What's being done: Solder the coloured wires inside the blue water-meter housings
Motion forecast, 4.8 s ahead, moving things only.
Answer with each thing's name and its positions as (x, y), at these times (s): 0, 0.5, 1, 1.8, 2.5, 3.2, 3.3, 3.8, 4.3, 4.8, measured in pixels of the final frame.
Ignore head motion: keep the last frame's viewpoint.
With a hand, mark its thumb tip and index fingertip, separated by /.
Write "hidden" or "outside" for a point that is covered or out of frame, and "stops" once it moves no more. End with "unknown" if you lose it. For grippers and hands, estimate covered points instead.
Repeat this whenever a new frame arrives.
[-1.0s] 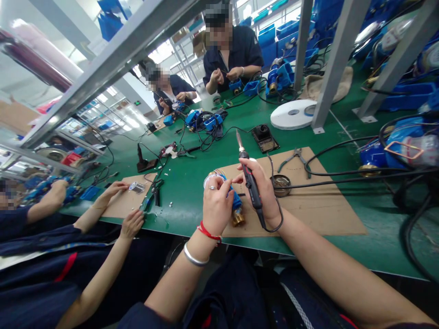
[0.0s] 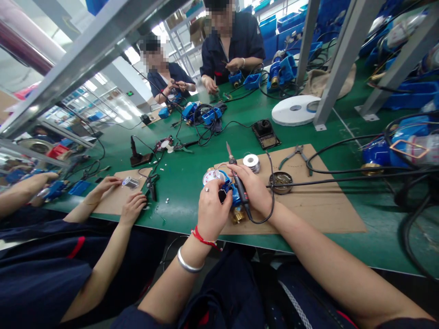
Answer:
black soldering iron: (240, 187) (240, 188) (242, 189) (256, 181) (270, 173) (281, 155) (276, 153) (269, 152) (288, 169) (303, 176)
bunch of thin coloured wires: hidden hidden hidden (207, 229) (202, 181) (209, 185) (208, 184) stops
left hand: (229, 191)/(226, 183) (226, 186)/(226, 192) (228, 190)/(229, 187) (212, 219)/(218, 214) (206, 181)/(212, 178) (212, 185)/(211, 186) (211, 186)/(211, 185) (209, 187)/(209, 187) (209, 185)/(208, 182) (211, 184)/(211, 183)
right hand: (237, 180)/(226, 165) (235, 182)/(226, 166) (236, 181)/(227, 166) (244, 174)/(242, 157) (252, 163)/(257, 147) (254, 154)/(257, 157) (250, 154)/(254, 157) (247, 153)/(251, 158) (258, 158)/(262, 155) (273, 162)/(276, 160)

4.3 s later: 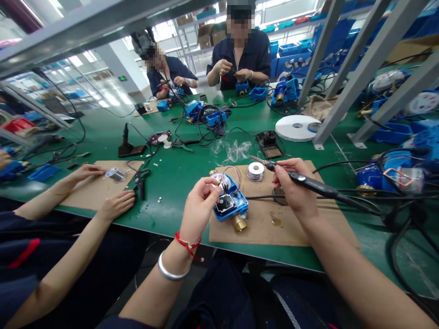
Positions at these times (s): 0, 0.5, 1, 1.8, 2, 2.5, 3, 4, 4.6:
black soldering iron: (306, 182) (322, 190) (317, 196) (315, 197) (312, 198) (251, 194) (243, 188) (290, 197) (301, 202)
bunch of thin coloured wires: (215, 187) (218, 188) (217, 192) (216, 194) (215, 193) (212, 194) (209, 195) (215, 192) (212, 196)
left hand: (222, 188)/(219, 185) (223, 188)/(223, 186) (225, 189)/(224, 190) (226, 190)/(224, 190) (224, 190)/(222, 189) (222, 188)/(220, 187) (221, 189)/(219, 189) (222, 190)/(220, 188) (226, 193)/(227, 194)
right hand: (276, 168)/(278, 165) (293, 173)/(294, 172) (289, 182)/(289, 177) (286, 183)/(287, 178) (283, 185)/(283, 176) (244, 191)/(234, 176) (237, 184)/(228, 172) (269, 191)/(274, 174) (276, 195)/(280, 178)

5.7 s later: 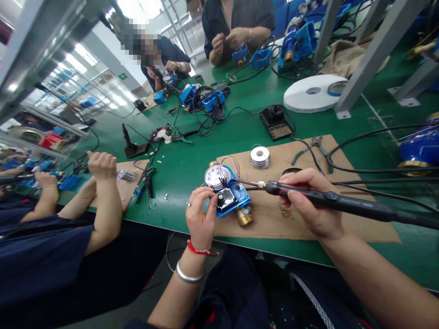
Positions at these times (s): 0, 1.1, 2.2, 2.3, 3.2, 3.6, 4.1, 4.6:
black soldering iron: (321, 198) (305, 204) (313, 202) (314, 202) (320, 198) stops
bunch of thin coloured wires: (209, 198) (209, 201) (207, 204) (207, 204) (190, 192) (188, 180) (195, 173) (196, 174)
left hand: (216, 198)/(217, 197) (220, 197)/(221, 198) (221, 197)/(221, 197) (220, 197)/(221, 197) (198, 192)/(201, 190) (201, 182)/(202, 177) (199, 176)/(206, 171) (201, 177)/(210, 172)
right hand: (284, 192)/(285, 184) (272, 199)/(272, 195) (279, 196)/(279, 189) (279, 195)/(280, 189) (284, 191)/(283, 185) (286, 189)/(285, 182) stops

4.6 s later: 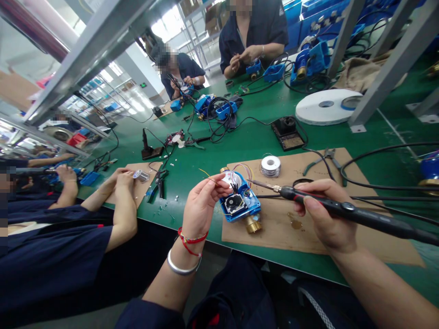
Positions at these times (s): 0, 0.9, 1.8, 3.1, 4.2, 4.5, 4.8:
bunch of thin coloured wires: (211, 178) (225, 185) (235, 188) (237, 188) (207, 196) (208, 190) (210, 188)
left hand: (216, 181)/(224, 177) (232, 186)/(233, 185) (238, 192)/(239, 194) (240, 191)/(239, 194) (214, 197)/(216, 190) (214, 192)/(220, 186) (214, 194)/(211, 189)
right hand: (300, 198)/(299, 191) (302, 195)/(300, 190) (294, 197)/(295, 195) (290, 199)/(292, 198) (294, 196)/(296, 192) stops

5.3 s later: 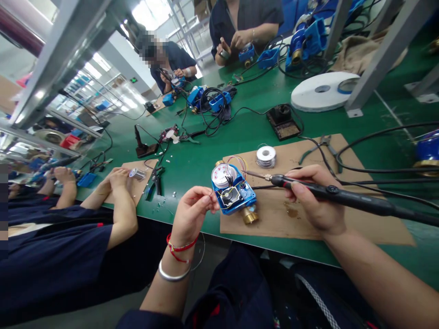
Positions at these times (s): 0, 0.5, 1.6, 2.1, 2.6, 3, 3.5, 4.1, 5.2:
bunch of thin coloured wires: (211, 197) (223, 188) (238, 216) (237, 198) (231, 186) (232, 180) stops
left hand: (210, 197)/(210, 198) (226, 190)/(226, 189) (236, 224)/(239, 222) (238, 206)/(240, 208) (231, 191)/(232, 193) (234, 183)/(236, 184) stops

